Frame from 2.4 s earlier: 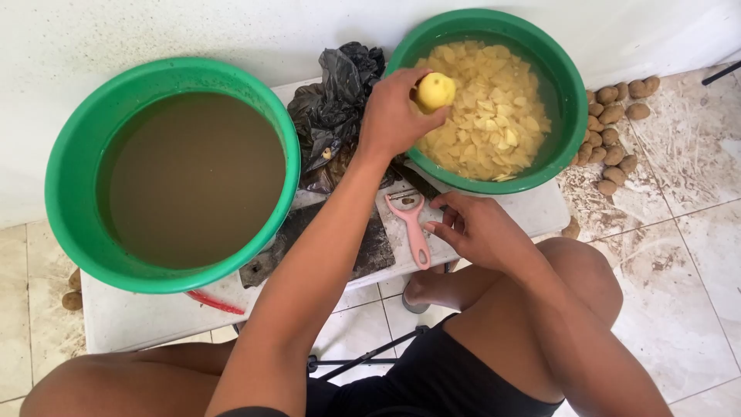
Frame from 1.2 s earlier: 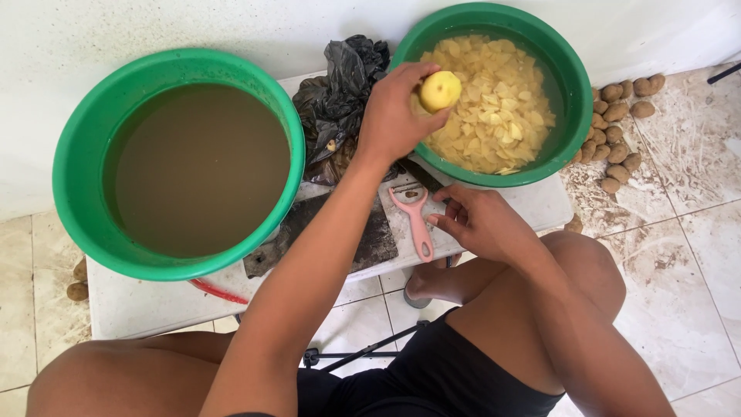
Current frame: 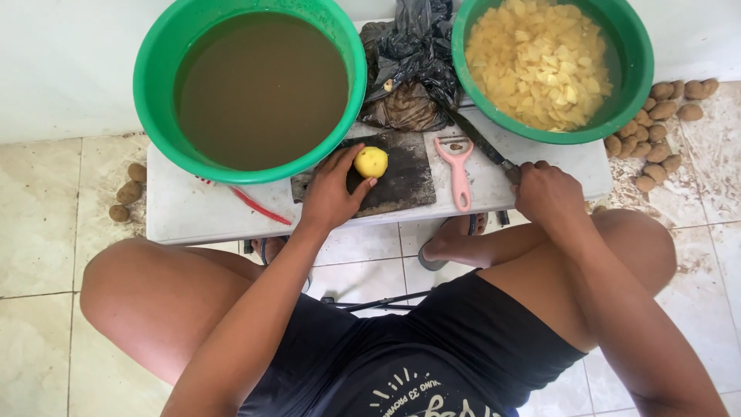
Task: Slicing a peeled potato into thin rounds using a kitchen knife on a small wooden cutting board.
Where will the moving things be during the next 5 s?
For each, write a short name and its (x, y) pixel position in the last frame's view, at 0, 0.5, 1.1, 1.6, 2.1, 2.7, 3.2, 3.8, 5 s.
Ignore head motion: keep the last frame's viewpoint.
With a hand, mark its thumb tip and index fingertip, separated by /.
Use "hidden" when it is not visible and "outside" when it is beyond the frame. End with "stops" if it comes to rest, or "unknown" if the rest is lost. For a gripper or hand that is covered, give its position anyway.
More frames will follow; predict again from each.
peeled yellow potato: (370, 162) (370, 161) (378, 179) (384, 191) (378, 172) stops
kitchen knife: (486, 148) (497, 170) (420, 198) (409, 198) (403, 190) (398, 190) (394, 191) (392, 193) (386, 193)
left hand: (371, 181)/(361, 147) (371, 178)/(362, 145) (375, 195)/(369, 165) (384, 210)/(380, 183) (380, 192)/(372, 156) (381, 190)/(368, 161) (375, 182)/(368, 160) (378, 197)/(377, 142) (355, 186)/(381, 144)
right hand: (518, 191)/(528, 175) (515, 221)/(540, 208) (429, 245)/(440, 231) (413, 251)/(427, 238) (410, 239)/(421, 224) (404, 239)/(415, 222) (400, 241)/(411, 224) (395, 241)/(407, 225) (387, 240)/(405, 224)

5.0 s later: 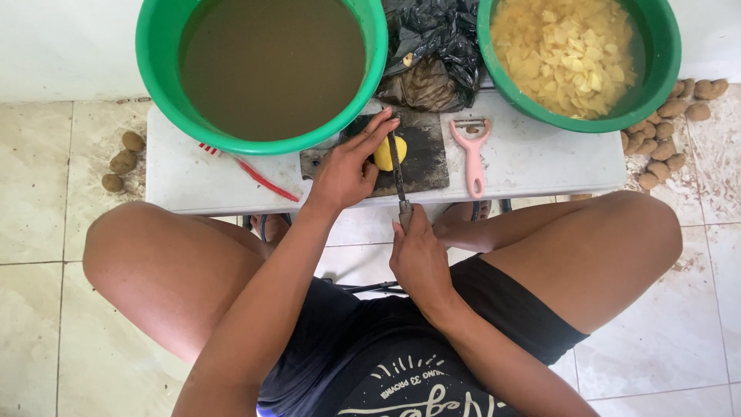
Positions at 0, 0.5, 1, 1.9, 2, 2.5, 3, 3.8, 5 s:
left hand: (366, 164)/(398, 120) (379, 167)/(403, 125) stops

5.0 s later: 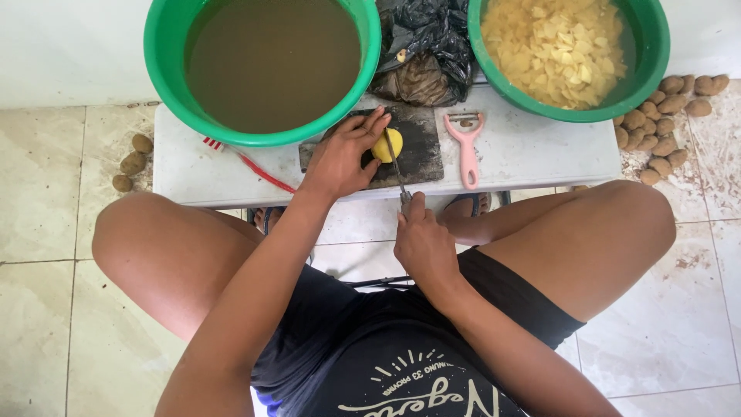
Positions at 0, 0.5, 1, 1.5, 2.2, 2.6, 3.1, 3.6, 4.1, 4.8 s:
peeled yellow potato: (387, 145) (387, 143) (389, 148) (386, 159) (387, 160) (387, 153) (388, 143) stops
left hand: (376, 162)/(387, 115) (382, 168)/(388, 123) (440, 91)/(441, 80) (445, 125)/(444, 101) (444, 125)/(443, 99) (445, 123)/(443, 96) (376, 134)/(374, 112) (386, 156)/(372, 129) stops
right hand: (402, 216)/(420, 197) (401, 215)/(416, 199) (407, 215)/(418, 210) (402, 215)/(420, 213) (403, 217)/(418, 215) (406, 215)/(420, 213) (406, 214)/(418, 214) stops

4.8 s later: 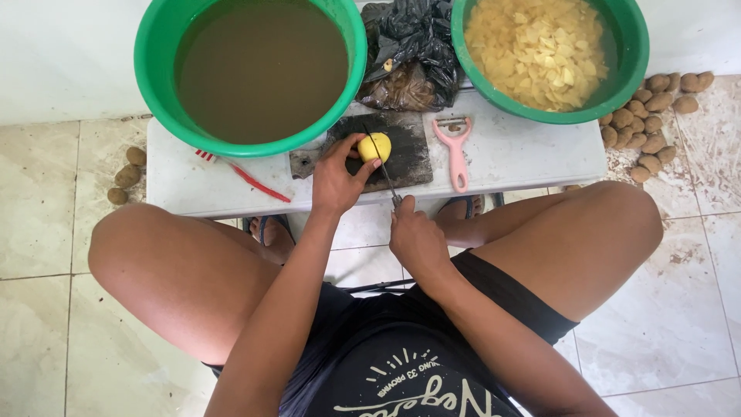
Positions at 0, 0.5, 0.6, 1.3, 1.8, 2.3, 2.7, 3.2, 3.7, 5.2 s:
kitchen knife: (386, 170) (384, 169) (383, 168) (386, 172) (404, 204) (412, 211) (413, 210) (426, 212) (437, 207) (418, 177)
left hand: (378, 161)/(361, 135) (378, 159)/(361, 135) (377, 159)/(360, 134) (377, 158)/(361, 134) (374, 158)/(360, 134) (368, 165)/(355, 137) (369, 162)/(352, 134) (370, 153)/(351, 134) (389, 163)/(382, 132) (381, 163)/(377, 146)
right hand: (395, 215)/(406, 219) (394, 216)/(405, 217) (395, 215)/(404, 215) (396, 218)/(408, 219) (416, 250)/(431, 250) (432, 261)/(447, 259) (430, 261)/(445, 259) (444, 260)/(456, 254) (451, 255)/(464, 252) (425, 218)/(437, 217)

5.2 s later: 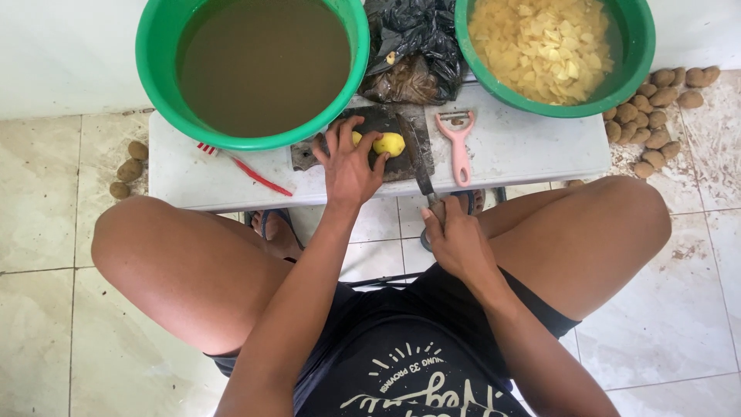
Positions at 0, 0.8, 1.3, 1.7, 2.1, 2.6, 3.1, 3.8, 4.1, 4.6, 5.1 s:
kitchen knife: (420, 170) (405, 163) (404, 163) (404, 163) (404, 163) (404, 163) (407, 161) (403, 162) stops
left hand: (383, 156)/(379, 140) (386, 157)/(379, 141) (386, 157)/(379, 142) (385, 157)/(379, 143) (386, 158)/(379, 143) (385, 159)/(380, 144) (384, 158)/(379, 143) (366, 152)/(379, 128) (368, 137)/(395, 111) stops
right hand: (427, 211)/(439, 211) (407, 206)/(421, 200) (406, 208)/(420, 203) (406, 207)/(420, 203) (406, 208)/(420, 204) (407, 208)/(420, 205) (408, 202)/(420, 200) (404, 206)/(418, 199) (401, 208)/(416, 202) (395, 207)/(412, 209) (396, 204)/(413, 205)

